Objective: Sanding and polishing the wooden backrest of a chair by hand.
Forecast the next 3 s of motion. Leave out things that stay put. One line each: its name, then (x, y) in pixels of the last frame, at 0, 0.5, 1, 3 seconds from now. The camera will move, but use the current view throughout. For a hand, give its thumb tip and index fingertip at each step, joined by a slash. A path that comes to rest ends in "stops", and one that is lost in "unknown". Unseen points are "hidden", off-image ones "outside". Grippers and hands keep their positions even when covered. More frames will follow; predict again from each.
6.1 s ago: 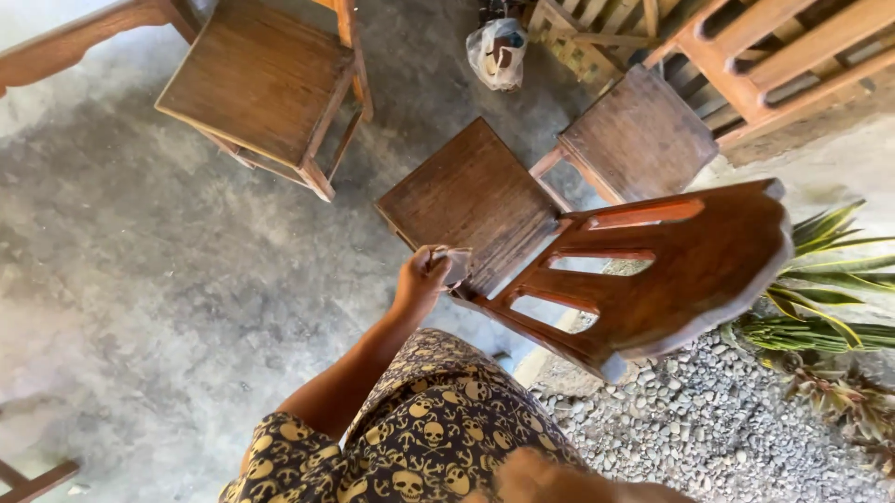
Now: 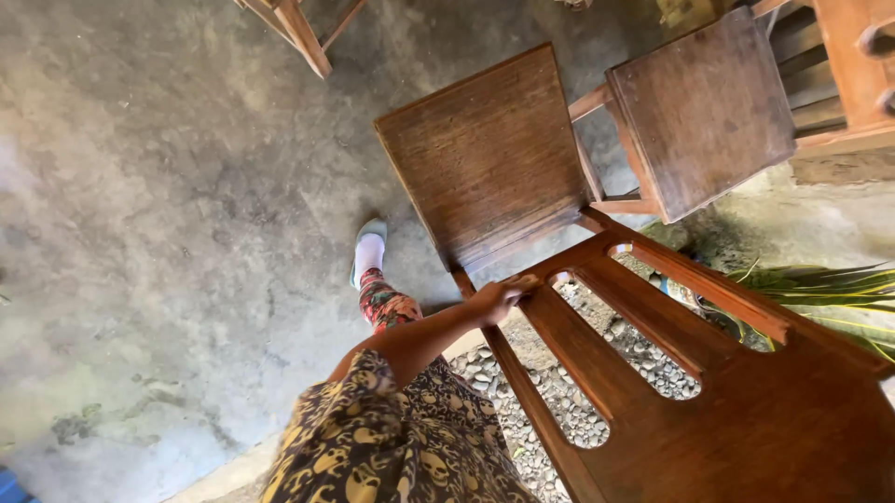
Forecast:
dark wooden chair with slatted backrest: (587, 286) (587, 291) (587, 293) (654, 331)
folded grey sandpaper: (523, 291) (536, 289) (538, 279) (594, 389)
left hand: (532, 293)/(537, 283) (534, 296)/(548, 283) (530, 284)/(539, 265) (593, 381)/(602, 358)

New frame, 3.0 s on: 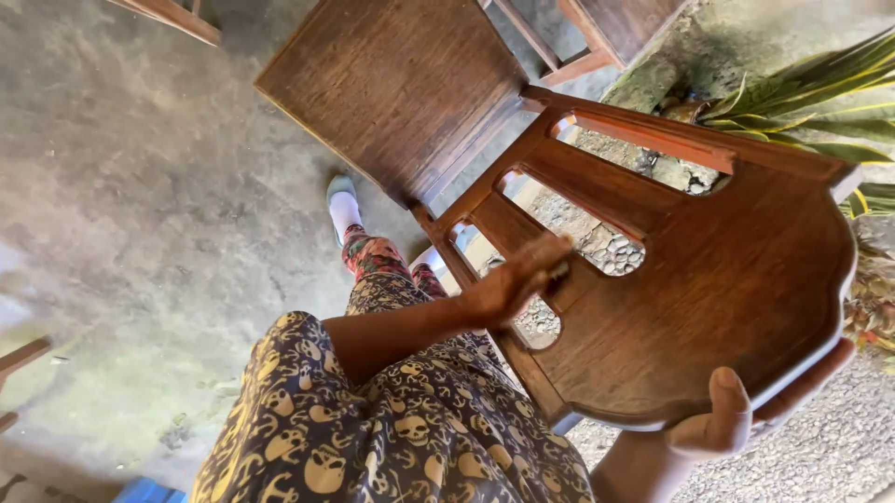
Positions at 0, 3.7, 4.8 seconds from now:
folded grey sandpaper: (557, 267) (575, 142) (808, 236)
left hand: (547, 260)/(565, 233) (587, 163)/(592, 122) (768, 261)/(824, 218)

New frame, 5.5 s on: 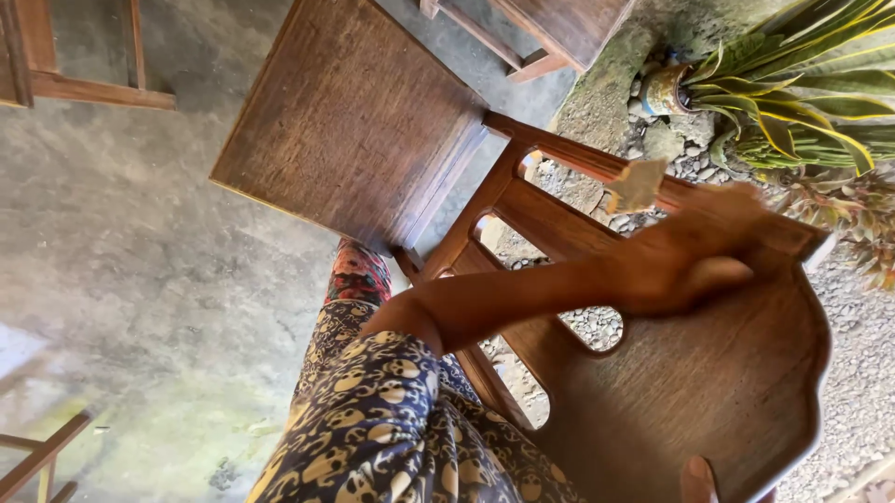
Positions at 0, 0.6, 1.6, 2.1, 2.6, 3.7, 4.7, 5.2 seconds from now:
dark wooden chair with slatted backrest: hidden (525, 228) (485, 217) (475, 183) (446, 163) (438, 75) stops
folded grey sandpaper: (645, 188) (569, 144) (290, 162) (306, 112) (287, 47) hidden hidden hidden
small sandpaper scrap: (636, 186) hidden hidden hidden hidden (541, 149) stops
left hand: (738, 274)/(765, 212) (574, 146)/(587, 133) (267, 142)/(280, 146) (298, 102)/(304, 111) (278, 49)/(282, 52) unknown

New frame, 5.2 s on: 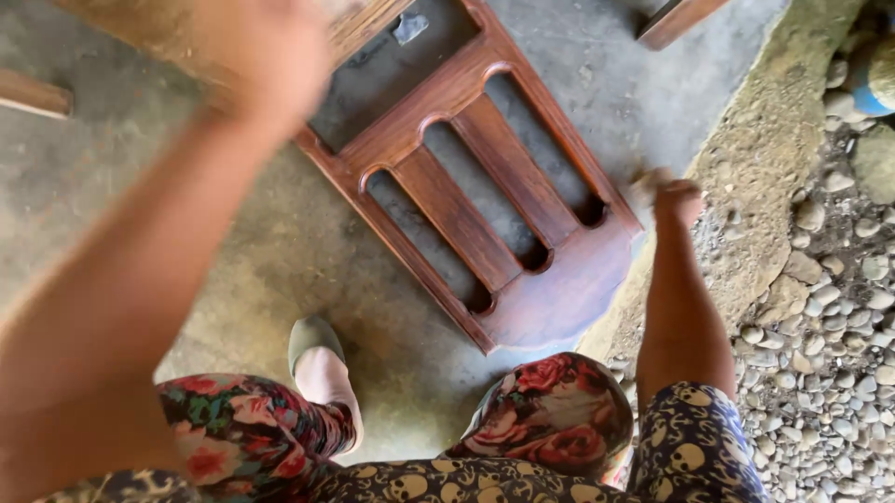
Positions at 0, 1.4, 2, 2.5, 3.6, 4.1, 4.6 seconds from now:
folded grey sandpaper: hidden (608, 252) (624, 183) (579, 86) outside outside outside
right hand: (655, 175)/(666, 193) (637, 260)/(668, 237) (574, 274)/(661, 209) (570, 276)/(659, 207) (574, 278)/(663, 210) stops

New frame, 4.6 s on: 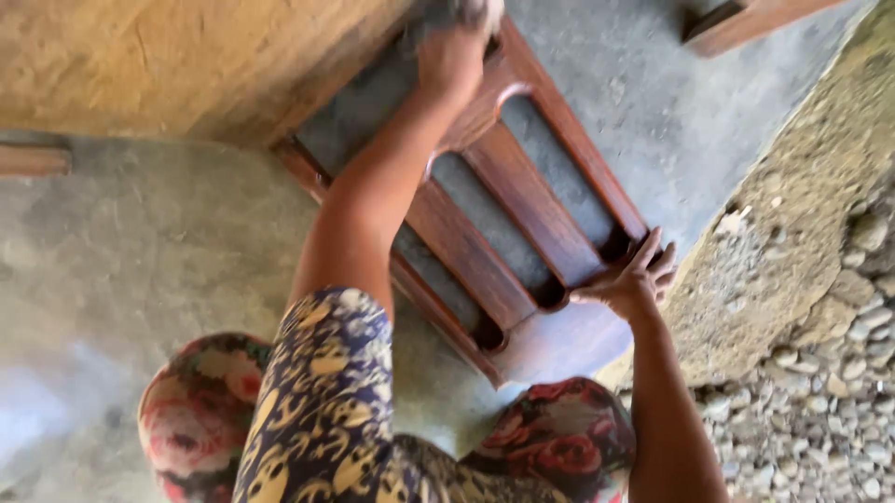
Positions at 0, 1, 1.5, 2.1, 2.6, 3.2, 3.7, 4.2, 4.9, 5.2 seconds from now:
folded grey sandpaper: (482, 11) (490, 11) (485, 9) (479, 7) (500, 50) (495, 53) (513, 71) (511, 76) (498, 56) hidden
left hand: (470, 33)/(486, 5) (473, 44)/(492, 6) (473, 40)/(491, 11) (466, 24)/(481, 7) (489, 68)/(498, 42) (484, 76)/(488, 55) (517, 101)/(516, 66) (512, 89)/(503, 77) (489, 78)/(487, 76) (508, 91)/(497, 54)

